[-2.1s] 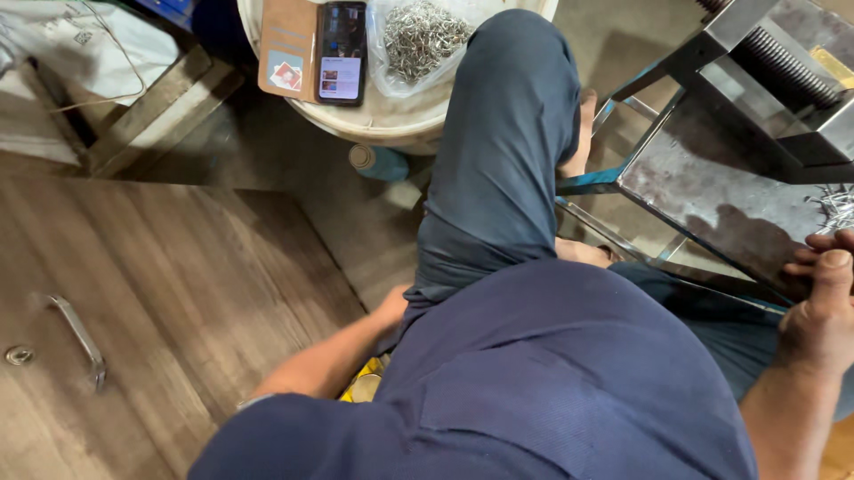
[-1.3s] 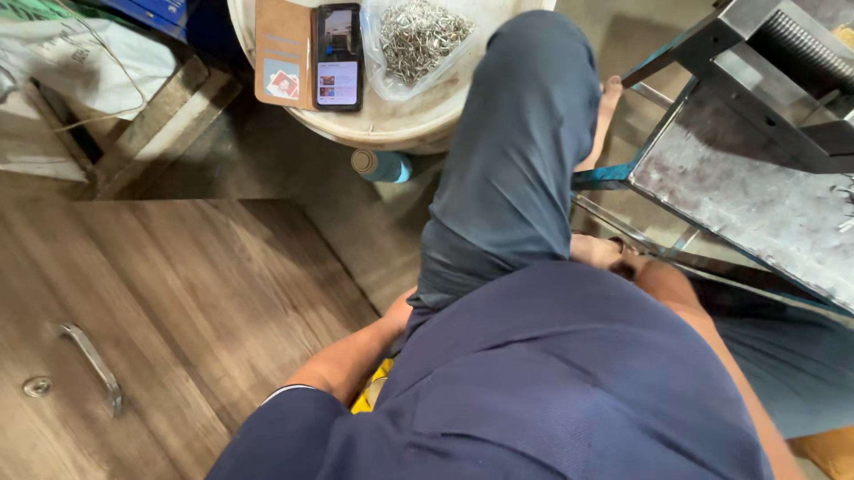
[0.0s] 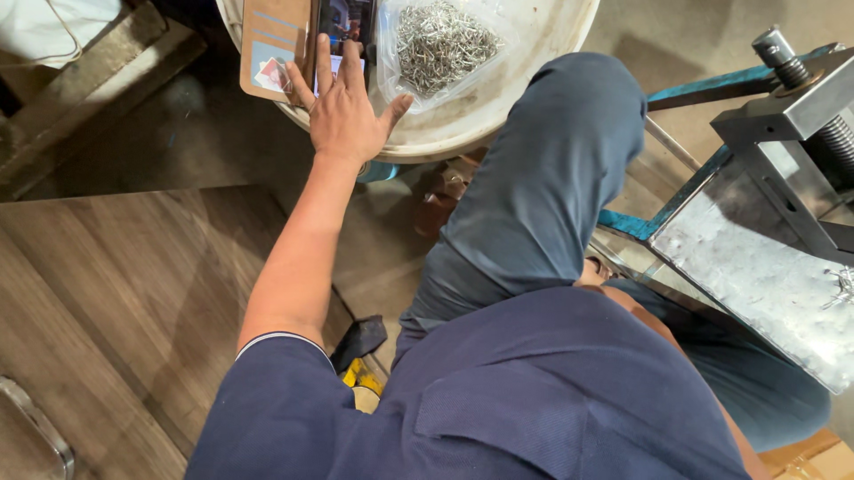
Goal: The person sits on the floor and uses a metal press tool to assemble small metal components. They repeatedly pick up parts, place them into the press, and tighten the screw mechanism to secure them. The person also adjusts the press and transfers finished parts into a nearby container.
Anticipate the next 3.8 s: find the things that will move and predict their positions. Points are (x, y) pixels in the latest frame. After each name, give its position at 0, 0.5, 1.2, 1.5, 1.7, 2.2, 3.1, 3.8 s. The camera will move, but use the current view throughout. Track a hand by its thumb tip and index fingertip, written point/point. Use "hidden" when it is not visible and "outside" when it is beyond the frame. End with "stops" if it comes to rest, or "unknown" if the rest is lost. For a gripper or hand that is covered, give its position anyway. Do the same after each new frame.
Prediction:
left hand: (419, 91)/(346, 25) (431, 223)/(424, 202) (449, 303)/(448, 286) (478, 282)/(477, 268) (494, 275)/(489, 267) (460, 281)/(460, 269) (637, 258)/(691, 178) (613, 217)/(639, 146)
right hand: (569, 312)/(579, 310) (568, 314)/(578, 311) (567, 310)/(574, 310) (570, 312)/(575, 314) (574, 320)/(578, 324) (552, 324)/(567, 321) (606, 340)/(623, 334) (583, 331)/(596, 321)

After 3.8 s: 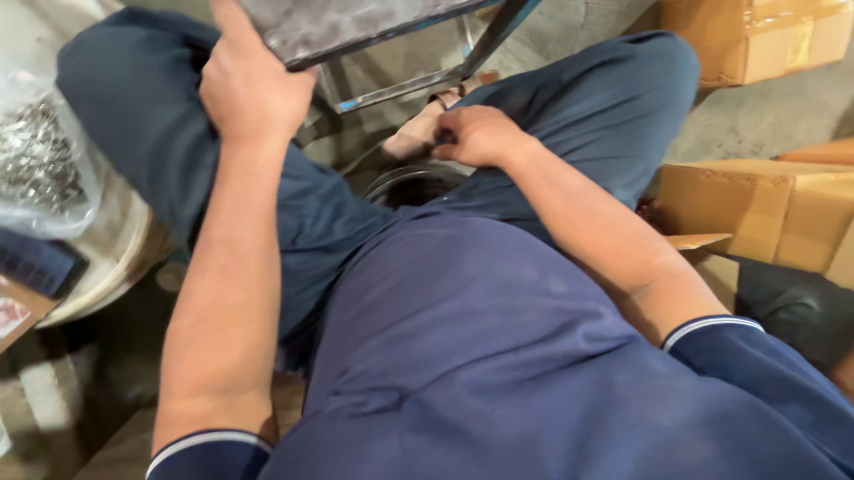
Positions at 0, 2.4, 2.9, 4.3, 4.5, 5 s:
left hand: (312, 61)/outside (265, 46)/(265, 78) (342, 155)/(328, 127) (326, 175)/(321, 176) (344, 178)/(325, 171) (205, 144)/(152, 120)
right hand: (425, 156)/(431, 135) (401, 206)/(430, 158) (385, 207)/(386, 192) (373, 183)/(364, 182) (381, 187)/(371, 183) (420, 196)/(403, 196)

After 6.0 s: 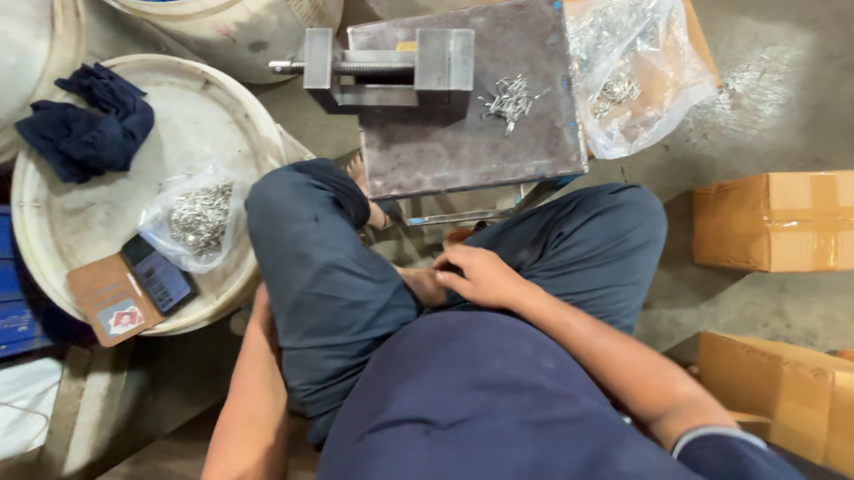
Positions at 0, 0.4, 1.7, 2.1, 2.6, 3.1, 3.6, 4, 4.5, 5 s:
metal work stool with blue legs: (467, 113) (467, 113) (467, 113) (467, 113) (471, 151) (468, 146) (456, 116) stops
steel screw vise: (384, 67) (384, 67) (384, 67) (384, 67) (385, 81) (385, 94) (390, 87) (390, 87) (408, 85) (391, 96)
left hand: (285, 219)/(308, 225) (282, 232)/(248, 218) (420, 309)/(414, 299) (394, 254)/(396, 251) (391, 168)/(392, 157) (395, 181)/(388, 161) (379, 157)/(362, 144) (333, 134)/(317, 126) (298, 62)/(308, 60) (252, 96)/(270, 108)
right hand: (438, 279)/(435, 264) (389, 285)/(419, 279) (441, 312)/(459, 302) (520, 248)/(521, 243) (576, 127)/(580, 115) (570, 147)/(586, 125) (497, 141)/(499, 126) (491, 137)/(492, 129) (507, 148)/(510, 147) (496, 152)/(502, 149)

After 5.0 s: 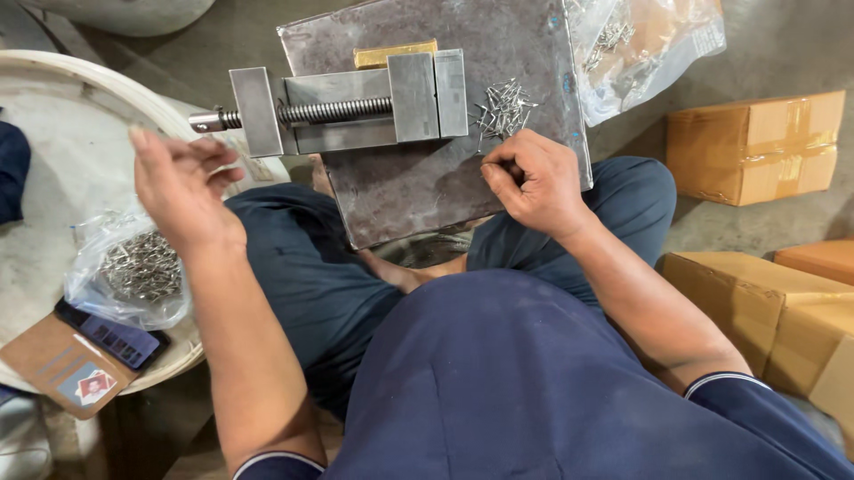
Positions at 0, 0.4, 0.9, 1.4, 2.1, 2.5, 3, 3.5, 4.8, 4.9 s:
small metal pin: hidden hidden hidden hidden (481, 159) (467, 170) (443, 78) (443, 95) stops
left hand: (152, 138)/(184, 148) (201, 115)/(180, 92) (222, 128)/(188, 105) (205, 131)/(189, 113) (469, 172)/(473, 183) (455, 175)/(457, 195) (447, 168)/(469, 173) (443, 165)/(465, 167) (440, 167)/(451, 177) (441, 167)/(452, 178)
right hand: (486, 167)/(493, 164) (481, 167)/(488, 164) (478, 169)/(485, 166) (478, 170)/(487, 167) (494, 159)/(491, 163) (474, 176)/(476, 167) (453, 76)/(452, 67) (475, 91)/(464, 73) (450, 131)/(451, 87) (460, 105)/(455, 82)

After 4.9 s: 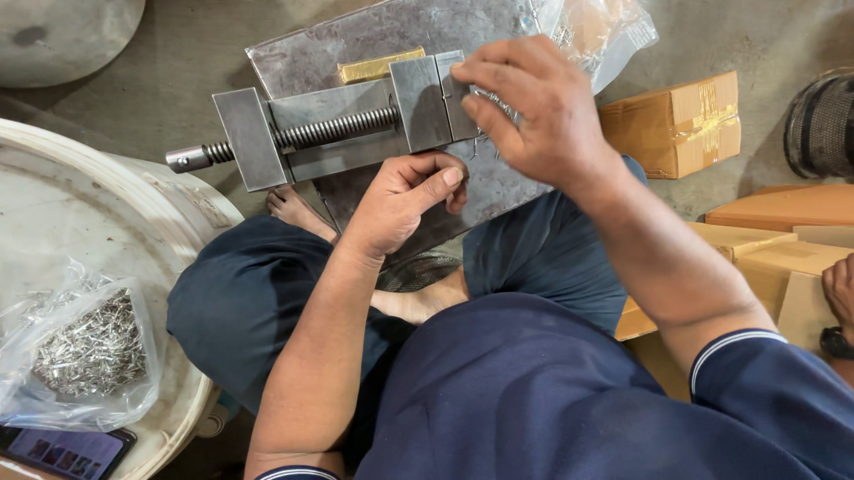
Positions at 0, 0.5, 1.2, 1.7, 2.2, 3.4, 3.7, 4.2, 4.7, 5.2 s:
small metal pin: hidden hidden hidden (479, 158) (470, 176) (445, 80) stops
small metal pin: hidden hidden hidden hidden hidden hidden hidden (501, 148) (481, 166) (481, 176)
left hand: (455, 173)/(465, 184) (460, 173)/(470, 186) (456, 175)/(454, 197) (455, 173)/(468, 180) (463, 177)/(467, 195) (463, 178)/(473, 183) (461, 179)/(470, 184) (470, 181)/(480, 179) (484, 180)/(480, 193) (478, 189)/(473, 202)
right hand: (472, 107)/(467, 83) (465, 95)/(474, 92) (498, 129)/(503, 117) (481, 159)/(487, 153) (480, 175)/(485, 167) (529, 114)/(532, 104) (515, 149)/(519, 137) (506, 142)/(514, 136) (489, 163)/(496, 157) (492, 175)/(493, 167)

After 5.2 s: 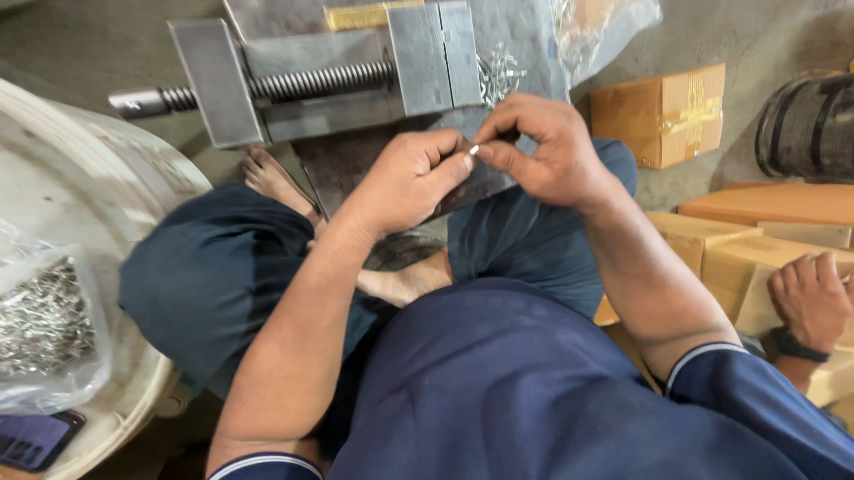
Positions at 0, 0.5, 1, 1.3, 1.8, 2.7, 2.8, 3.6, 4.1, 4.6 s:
small metal pin: (474, 149) (481, 62) (448, 24) (446, 26) (446, 26) (446, 26) (446, 26) hidden hidden hidden
small metal pin: hidden hidden hidden hidden (482, 81) (449, 18) (446, 21) hidden hidden hidden
small metal pin: hidden hidden hidden hidden hidden hidden hidden hidden (482, 138) (477, 157)
left hand: (469, 163)/(463, 177) (468, 155)/(461, 178) (469, 149)/(462, 173) (465, 147)/(459, 172) (462, 153)/(466, 161) (466, 153)/(468, 160) (466, 153)/(468, 160) (455, 153)/(462, 154) (457, 155)/(464, 159) (477, 169)/(478, 163)
right hand: (485, 149)/(487, 140) (497, 63)/(500, 58) (457, 21)/(463, 8) (499, 49)/(498, 38) (486, 93)/(491, 83) (462, 18)/(462, 3) (461, 22)/(463, 11) (469, 185)/(465, 122) (500, 148)/(503, 133) (502, 154)/(494, 157)

